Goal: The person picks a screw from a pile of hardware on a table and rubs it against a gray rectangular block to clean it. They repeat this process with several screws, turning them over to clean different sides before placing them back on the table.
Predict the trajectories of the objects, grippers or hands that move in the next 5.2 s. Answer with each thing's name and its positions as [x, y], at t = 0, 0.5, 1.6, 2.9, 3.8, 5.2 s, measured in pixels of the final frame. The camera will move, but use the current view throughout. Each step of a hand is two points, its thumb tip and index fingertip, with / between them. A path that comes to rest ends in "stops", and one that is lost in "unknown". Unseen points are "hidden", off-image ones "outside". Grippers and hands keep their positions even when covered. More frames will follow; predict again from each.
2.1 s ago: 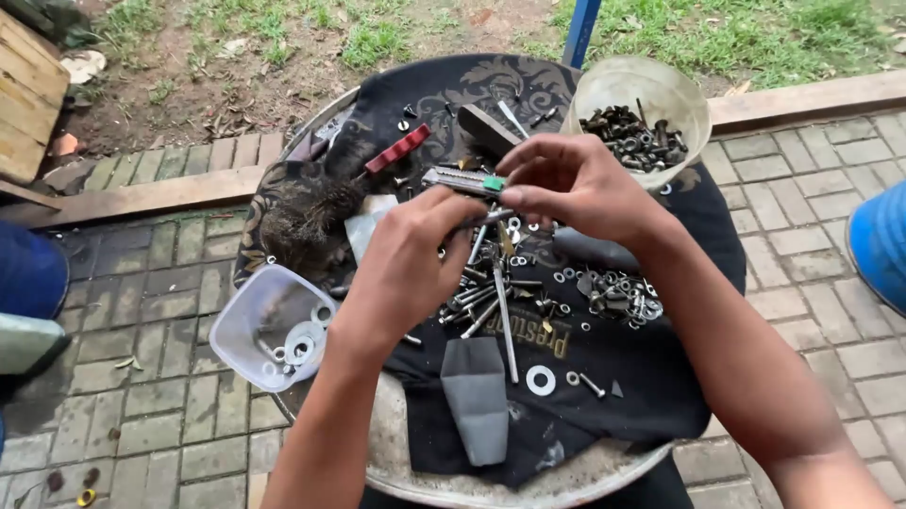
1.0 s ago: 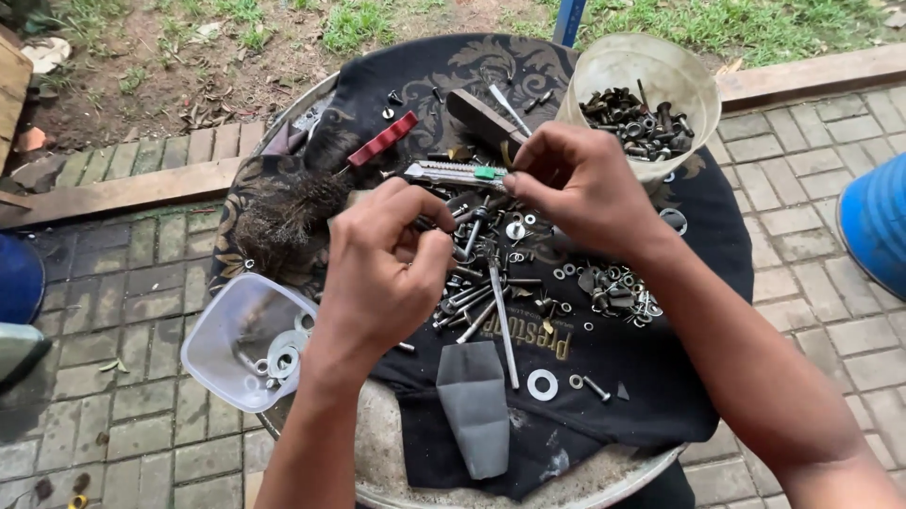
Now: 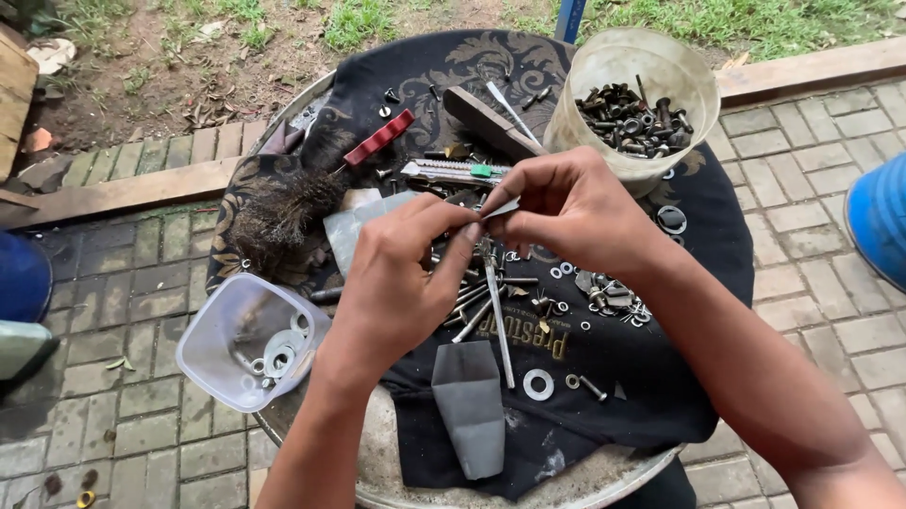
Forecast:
dark steel bolt: [471, 216] [473, 230] [481, 215] [452, 250] [469, 249] [481, 277]
small scrap of sandpaper: [500, 209] [490, 223] [520, 203] [481, 253] hidden hidden
left hand: [471, 236]/[476, 224] [473, 247]/[465, 245] [486, 237]/[482, 231] [430, 206]/[438, 166] [490, 286]/[477, 188] [490, 320]/[495, 217]
right hand: [506, 232]/[491, 219] [491, 232]/[503, 256] [500, 215]/[500, 238] [500, 276]/[509, 269] [485, 283]/[497, 273] [478, 321]/[515, 315]

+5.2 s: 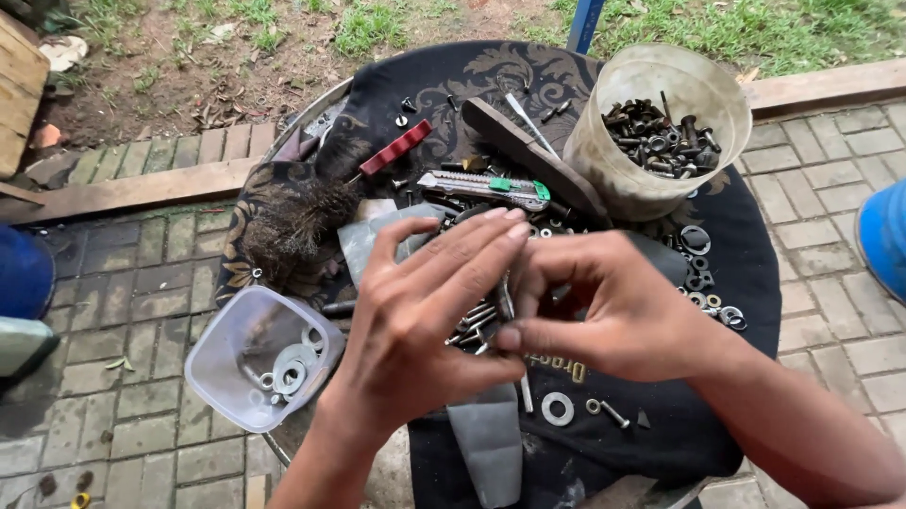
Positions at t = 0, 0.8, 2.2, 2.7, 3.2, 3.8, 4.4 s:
dark steel bolt: [505, 300] [508, 300] [510, 356] [514, 350] [519, 344] [520, 382] [520, 393]
small scrap of sandpaper: hidden hidden [520, 289] [532, 330] [529, 317] hidden hidden
left hand: [512, 344]/[524, 237] [516, 347]/[524, 249] [548, 381]/[504, 313] [542, 355]/[535, 302] [547, 356]/[542, 286] [563, 376]/[545, 307] [557, 387]/[547, 320]
right hand: [502, 346]/[542, 341] [508, 348]/[549, 343] [545, 298]/[544, 275] [541, 363]/[552, 339] [539, 347]/[553, 328] [549, 389]/[558, 369] [538, 417]/[556, 397]

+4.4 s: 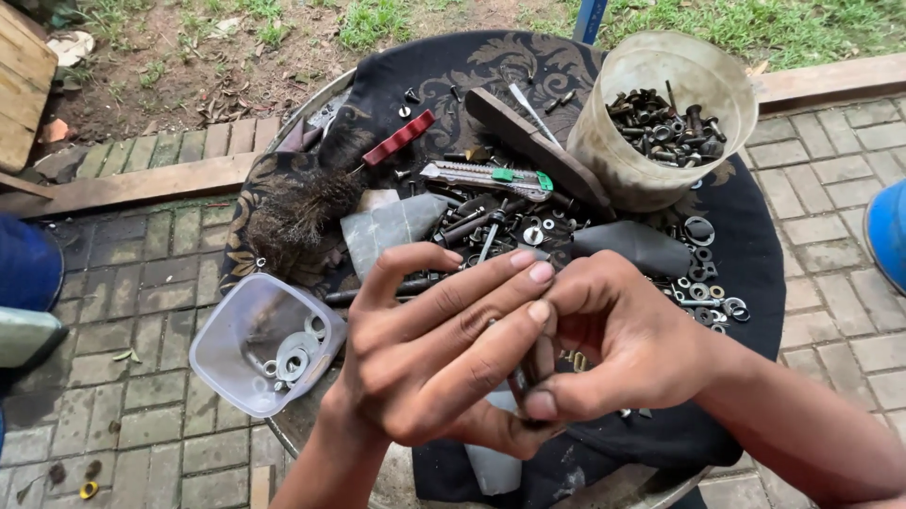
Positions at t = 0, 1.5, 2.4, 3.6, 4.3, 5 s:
dark steel bolt: [520, 385] [463, 227] stops
dark steel bolt: hidden hidden hidden [469, 411] [483, 395] [468, 402]
small scrap of sandpaper: hidden hidden hidden [482, 381] [474, 341] [466, 367]
left hand: [555, 375]/[546, 309] [444, 274]/[465, 225] [468, 382]/[461, 330] [471, 432]/[463, 415] [483, 443]/[477, 364] [480, 441]/[463, 341]
right hand: [537, 407]/[555, 387] [550, 326]/[545, 314] [536, 264]/[533, 261] [505, 392]/[499, 381] [496, 350]/[475, 341] [481, 382]/[478, 377]

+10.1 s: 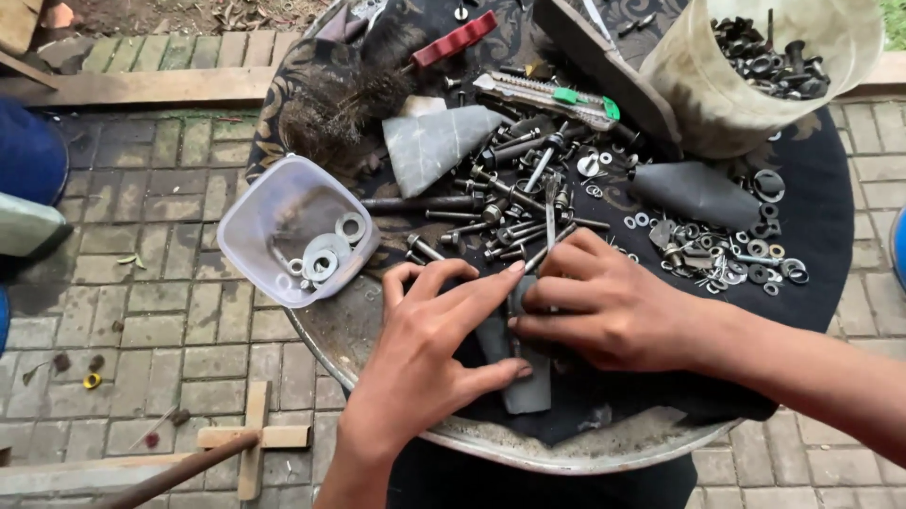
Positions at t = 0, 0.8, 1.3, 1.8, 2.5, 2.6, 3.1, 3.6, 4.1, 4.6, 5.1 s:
left hand: [518, 372]/[521, 271] [517, 367]/[526, 273] [517, 373]/[522, 277] [519, 372]/[524, 275] [512, 368]/[523, 279] [518, 372]/[524, 279] [520, 365]/[526, 278] [518, 370]/[524, 281] [519, 369]/[526, 288] [516, 370]/[533, 270] [514, 374]/[537, 275]
right hand: [550, 337]/[517, 321] [544, 363]/[513, 353] [547, 350]/[514, 340] [559, 334]/[521, 325] [546, 360]/[512, 345] [549, 335]/[523, 323] [558, 324]/[522, 320] [553, 340]/[515, 328] [552, 350]/[520, 332] stops

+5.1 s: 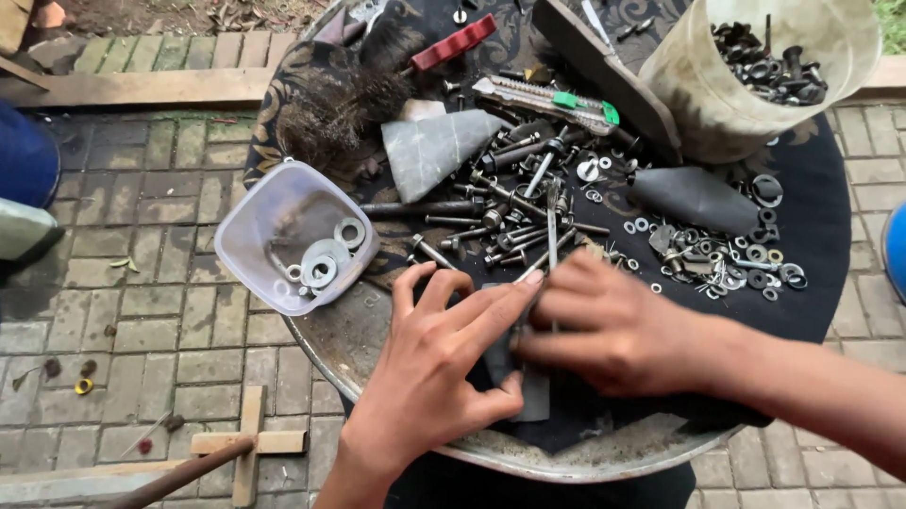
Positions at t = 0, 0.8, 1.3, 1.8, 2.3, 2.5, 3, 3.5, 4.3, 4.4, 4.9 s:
small scrap of sandpaper: hidden [543, 284] [529, 305] [527, 310] [524, 314] [523, 315] [521, 319] [519, 330] [516, 348] [517, 342] [519, 315]
left hand: [514, 380]/[538, 280] [526, 373]/[537, 285] [527, 373]/[530, 292] [521, 375]/[525, 284] [517, 377]/[523, 278] [519, 380]/[517, 273] [520, 381]/[515, 293] stops
right hand: [551, 362]/[518, 341] [571, 312]/[541, 293] [558, 325]/[533, 314] [555, 347]/[523, 339] [550, 347]/[522, 346] [559, 328]/[526, 328] [550, 335]/[525, 331] [549, 336]/[520, 332] [546, 369]/[516, 365] [547, 338]/[515, 333] [551, 331]/[517, 325]

